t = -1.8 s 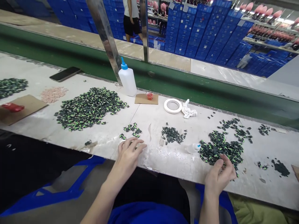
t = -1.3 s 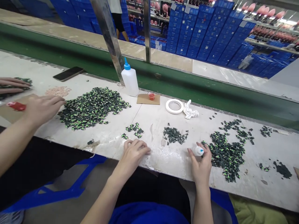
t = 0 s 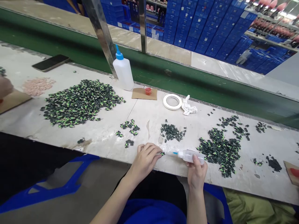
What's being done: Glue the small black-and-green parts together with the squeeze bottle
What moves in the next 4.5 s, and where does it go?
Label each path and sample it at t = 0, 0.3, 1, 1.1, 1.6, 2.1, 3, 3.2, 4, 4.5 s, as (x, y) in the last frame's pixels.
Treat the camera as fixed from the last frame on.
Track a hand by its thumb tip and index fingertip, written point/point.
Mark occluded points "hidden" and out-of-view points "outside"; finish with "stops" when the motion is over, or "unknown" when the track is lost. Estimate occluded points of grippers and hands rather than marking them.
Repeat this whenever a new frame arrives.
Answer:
small clear squeeze bottle with blue tip: (191, 156) (184, 156) (182, 155) (183, 155) (182, 155) (182, 156) (198, 142) (194, 139) stops
small black-and-green part: (163, 154) (164, 153) (164, 153) (164, 153) (164, 153) (164, 153) (163, 152) (163, 152) (163, 153) (168, 158)
left hand: (160, 153)/(162, 154) (160, 151)/(162, 154) (161, 152)/(161, 155) (160, 152)/(161, 154) (160, 151)/(161, 154) (160, 152)/(161, 155) (163, 140)/(163, 142) (166, 141)/(166, 143) (160, 152)/(164, 152) (164, 156)/(169, 157)
right hand: (193, 154)/(189, 158) (184, 153)/(182, 159) (182, 152)/(180, 158) (183, 152)/(181, 159) (182, 152)/(179, 157) (183, 152)/(180, 160) (191, 142)/(202, 141) (187, 140)/(201, 136) (171, 155)/(169, 154) (171, 161)/(169, 160)

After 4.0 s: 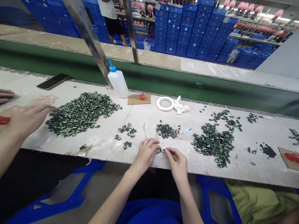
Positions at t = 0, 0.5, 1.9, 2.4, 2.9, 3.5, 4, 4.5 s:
small clear squeeze bottle with blue tip: (186, 133) (186, 133) (186, 133) (186, 133) (186, 133) (188, 134) (193, 145) (177, 146)
small black-and-green part: (159, 150) (163, 152) (175, 155) (176, 160) (207, 147) hidden hidden hidden
tiny black plastic piece: (164, 150) (164, 152) (176, 155) (177, 160) hidden hidden hidden hidden
left hand: (157, 149)/(161, 149) (159, 151)/(164, 152) (170, 158)/(173, 153) (173, 163)/(174, 157) (147, 142)/(148, 135) (134, 128)/(138, 132) (160, 145)/(163, 145) (156, 149)/(157, 145)
right hand: (166, 150)/(165, 150) (165, 154)/(165, 154) (179, 155)/(179, 146) (181, 163)/(184, 156) (201, 143)/(202, 140) (183, 136)/(189, 134) (197, 143)/(193, 144) (177, 143)/(177, 149)

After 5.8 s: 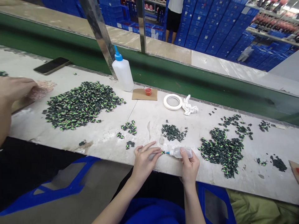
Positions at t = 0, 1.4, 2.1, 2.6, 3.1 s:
small clear squeeze bottle with blue tip: (181, 152) hidden (193, 143) stops
tiny black plastic piece: hidden hidden hidden (174, 154) (166, 158)

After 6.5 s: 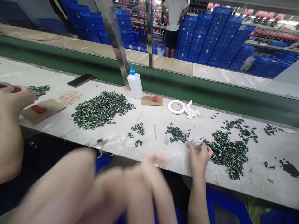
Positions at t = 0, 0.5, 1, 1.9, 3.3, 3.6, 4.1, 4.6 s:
small clear squeeze bottle with blue tip: (196, 143) (199, 147) (203, 153) (185, 151) (187, 152) (196, 149) (193, 144) (193, 144)
small black-and-green part: hidden hidden (163, 143) (168, 150) (167, 149) (168, 149) (167, 150) (170, 152)
right hand: (189, 141)/(195, 141) (191, 147)/(199, 149) (203, 150)/(200, 153) (183, 147)/(182, 150) (186, 148)/(185, 152) (192, 148)/(197, 149) (190, 149)/(205, 147) (178, 153)/(175, 153)

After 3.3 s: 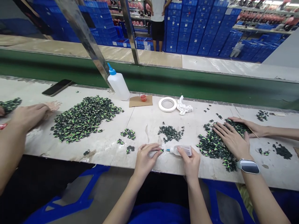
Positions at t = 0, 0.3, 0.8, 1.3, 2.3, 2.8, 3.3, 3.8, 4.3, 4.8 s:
small clear squeeze bottle with blue tip: (181, 151) (190, 146) (187, 141) (187, 141) (187, 141) (187, 141) (187, 141) (187, 141) (192, 146) (194, 152)
small black-and-green part: (162, 150) (162, 150) (162, 151) (165, 153) (167, 155) (168, 159) (172, 160) hidden hidden hidden
tiny black plastic piece: hidden hidden hidden (169, 152) (169, 155) (170, 160) (173, 161) hidden hidden hidden
left hand: (161, 151)/(160, 148) (161, 150)/(161, 146) (158, 134)/(159, 135) (163, 153)/(166, 149) (165, 156)/(167, 155) (168, 162)/(169, 161) (170, 163)/(171, 160) (129, 149)/(131, 147) (144, 147)/(147, 150) (161, 152)/(164, 151)
right hand: (179, 147)/(179, 151) (186, 147)/(191, 146) (183, 148)/(199, 144) (172, 154)/(169, 154) (170, 158)/(170, 158) (172, 164)/(174, 154) (173, 164)/(176, 150) (199, 148)/(206, 140) (185, 147)/(192, 145) (194, 150)/(191, 152)

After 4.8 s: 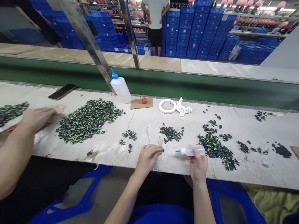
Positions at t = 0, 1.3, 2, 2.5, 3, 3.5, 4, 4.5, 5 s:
small clear squeeze bottle with blue tip: (192, 151) (179, 147) (182, 147) (187, 142) stops
small black-and-green part: (163, 150) (163, 149) (163, 149) (162, 151) (163, 151) (163, 151) (167, 154) (169, 158) (171, 159)
tiny black plastic piece: hidden hidden hidden hidden (167, 147) (166, 150) (168, 153) (169, 158) (172, 159)
left hand: (161, 151)/(164, 151) (161, 150)/(162, 149) (161, 150)/(162, 149) (161, 138)/(166, 138) (164, 146)/(166, 148) (159, 150)/(163, 150) (164, 155)/(166, 153) (167, 160)/(169, 158) (169, 162)/(173, 160)
right hand: (193, 149)/(190, 151) (178, 145)/(177, 149) (182, 145)/(181, 149) (181, 143)/(193, 142) (169, 151)/(168, 149) (168, 151)/(165, 151) (169, 155)/(168, 155) (170, 162)/(172, 153) (171, 161)/(174, 156)

